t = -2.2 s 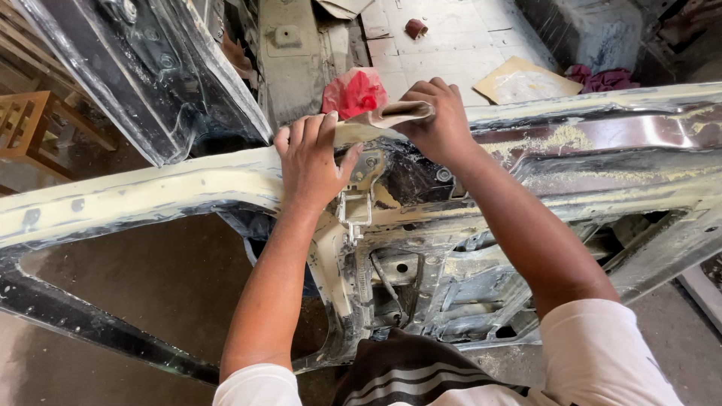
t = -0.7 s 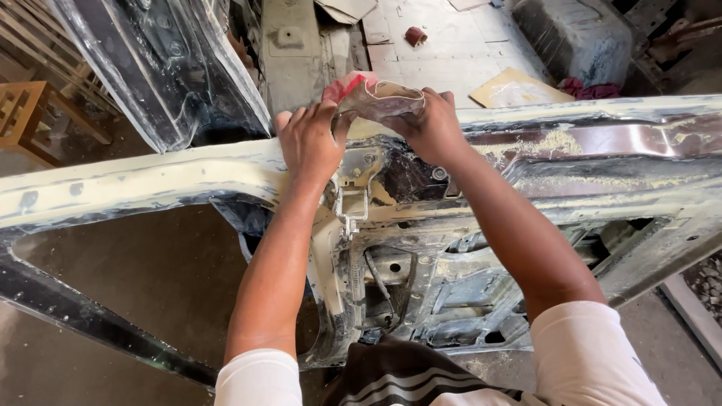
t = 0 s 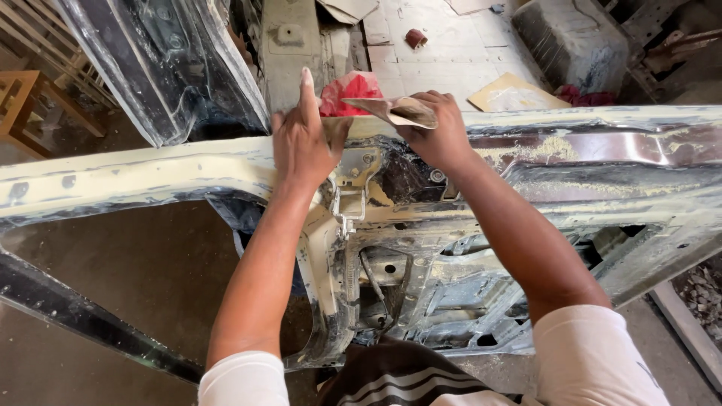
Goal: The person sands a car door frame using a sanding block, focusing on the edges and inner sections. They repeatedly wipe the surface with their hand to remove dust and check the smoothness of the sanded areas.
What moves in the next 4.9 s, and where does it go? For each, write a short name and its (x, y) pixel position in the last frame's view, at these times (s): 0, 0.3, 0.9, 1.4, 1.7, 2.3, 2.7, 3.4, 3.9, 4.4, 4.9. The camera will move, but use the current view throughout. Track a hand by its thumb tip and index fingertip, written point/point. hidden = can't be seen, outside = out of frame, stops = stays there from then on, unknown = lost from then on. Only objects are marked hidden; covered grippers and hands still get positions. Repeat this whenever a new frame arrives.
folded reddish-brown sandpaper: (395, 111) (374, 127) (374, 120) (383, 109) (377, 124) (388, 116) (375, 120) (382, 111) (378, 106) (404, 115) (366, 123)
left hand: (346, 118)/(301, 74) (343, 128)/(314, 102) (346, 126)/(323, 120) stops
right hand: (399, 128)/(397, 110) (379, 126)/(376, 113) (379, 126)/(377, 114) (385, 121)/(389, 109) (374, 126)/(381, 119) (388, 117)/(394, 112) (375, 119)/(381, 113) (378, 119)/(386, 109) (376, 121)/(383, 102) (406, 123)/(407, 113) (366, 121)/(375, 112)

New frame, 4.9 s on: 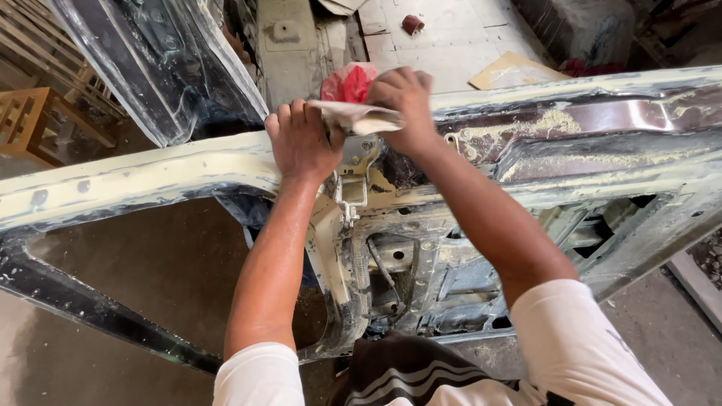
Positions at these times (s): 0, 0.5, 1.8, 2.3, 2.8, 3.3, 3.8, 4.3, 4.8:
folded reddish-brown sandpaper: (361, 116) (368, 119) (383, 118) (369, 118) (361, 72) (388, 95) (374, 88) (410, 88) (358, 107)
left hand: (338, 125)/(316, 113) (339, 129)/(317, 114) (336, 128)/(318, 113) (338, 125)/(317, 100) (364, 92)/(352, 79) (385, 95)/(375, 93) (376, 92)/(369, 90) (396, 92)/(390, 93) (368, 108)/(347, 108)
right hand: (361, 114)/(369, 104) (373, 111)/(381, 105) (379, 111)/(390, 104) (377, 118)/(381, 103) (394, 121)/(411, 92) (396, 117)/(420, 97) (393, 119)/(415, 97) (415, 131)/(451, 98) (415, 130)/(454, 102)

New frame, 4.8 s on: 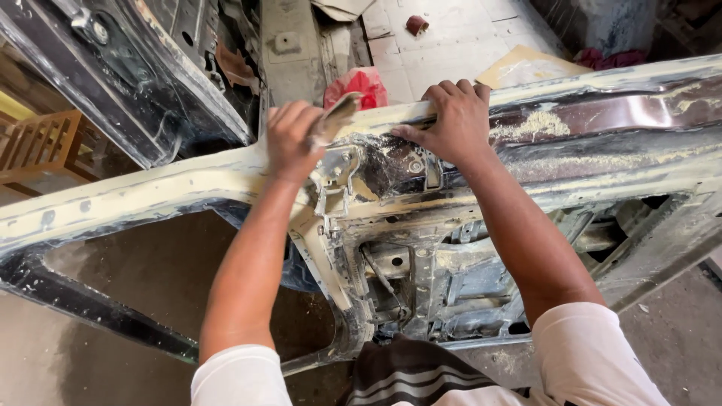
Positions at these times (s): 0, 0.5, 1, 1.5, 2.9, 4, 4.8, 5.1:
folded reddish-brown sandpaper: (334, 118) (347, 123) (373, 124) (373, 113) (365, 101) (342, 102) (308, 121) (342, 107)
left hand: (343, 118)/(324, 120) (353, 119)/(333, 118) (365, 114)/(364, 114) (371, 110)/(352, 117) (360, 106)/(351, 115) (342, 115)/(337, 112) (310, 122)/(298, 123) (346, 114)/(336, 112)
right hand: (394, 136)/(434, 105) (385, 133)/(419, 110) (396, 131)/(422, 108) (388, 130)/(422, 108) (389, 134)/(424, 106) (389, 134)/(423, 103) (391, 131)/(423, 104) (379, 140)/(413, 106)

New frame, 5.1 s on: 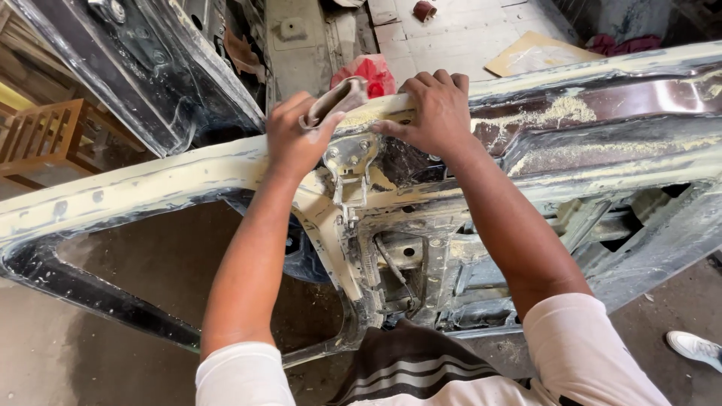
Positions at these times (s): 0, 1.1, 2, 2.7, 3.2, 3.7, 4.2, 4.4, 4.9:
folded reddish-brown sandpaper: (336, 101) (369, 101) (383, 96) (361, 79) (347, 83) (382, 76) (358, 81) (365, 78) (386, 76)
left hand: (341, 109)/(330, 107) (355, 104)/(351, 110) (360, 101)/(353, 107) (366, 100)/(355, 80) (356, 106)/(341, 99) (376, 106)/(360, 90) (361, 112)/(341, 101) (363, 109)/(345, 100) (380, 104)/(360, 97)
right hand: (375, 135)/(409, 98) (377, 136)/(415, 49) (375, 139)/(412, 55) (375, 143)/(411, 58) (376, 142)/(411, 59) (375, 145)/(411, 62) (376, 142)/(411, 59) (376, 142)/(411, 62) (375, 144)/(411, 67)

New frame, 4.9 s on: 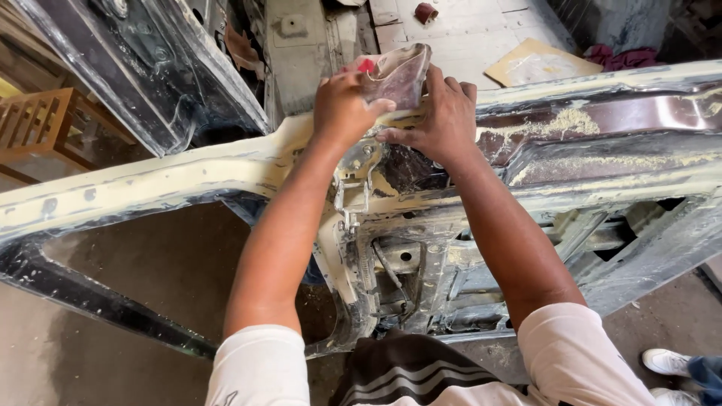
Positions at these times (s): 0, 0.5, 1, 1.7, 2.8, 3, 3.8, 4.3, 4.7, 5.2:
folded reddish-brown sandpaper: (396, 78) (375, 80) (320, 97) (360, 84) (308, 110) (355, 97) (355, 97) (369, 95) (373, 95) (473, 48)
left hand: (388, 105)/(368, 97) (377, 114)/(355, 102) (322, 114)/(308, 114) (355, 114)/(337, 101) (244, 132)/(204, 119) (247, 137)/(208, 128) (257, 141)/(244, 147) stops
right hand: (381, 145)/(421, 70) (381, 144)/(427, 57) (367, 136)/(395, 94) (355, 143)/(385, 79) (314, 124)/(315, 103) (356, 116)/(363, 97) (359, 121)/(368, 105) (367, 124)/(375, 105) (370, 120)/(376, 98) (444, 69)/(460, 48)

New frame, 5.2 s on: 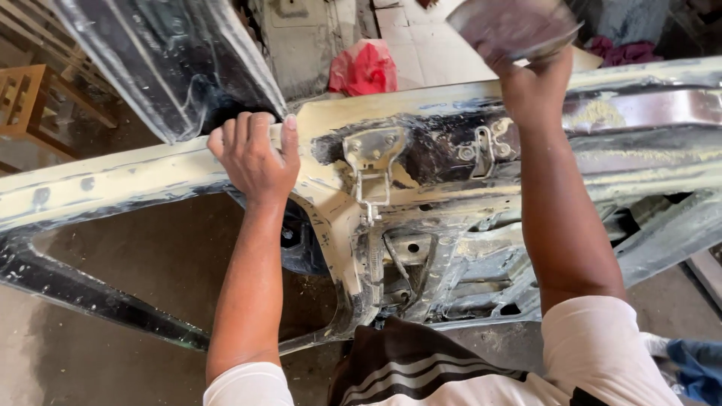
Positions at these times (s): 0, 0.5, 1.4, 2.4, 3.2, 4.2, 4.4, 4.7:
folded reddish-brown sandpaper: (514, 27) (324, 153) (357, 145) (401, 192) (450, 175) (541, 160) (536, 158) (522, 153)
left hand: (291, 118)/(272, 128) (338, 151)/(310, 127) (367, 152)/(348, 143) (414, 197)/(396, 180) (460, 183)/(446, 162) (550, 167)/(537, 147) (545, 166)/(534, 148) (532, 161)/(512, 140)
right hand: (483, 48)/(501, 27) (340, 152)/(337, 137) (379, 162)/(392, 114) (383, 184)/(385, 118) (475, 161)/(499, 97) (605, 120)/(626, 74) (624, 121)/(656, 80) (556, 158)/(582, 95)

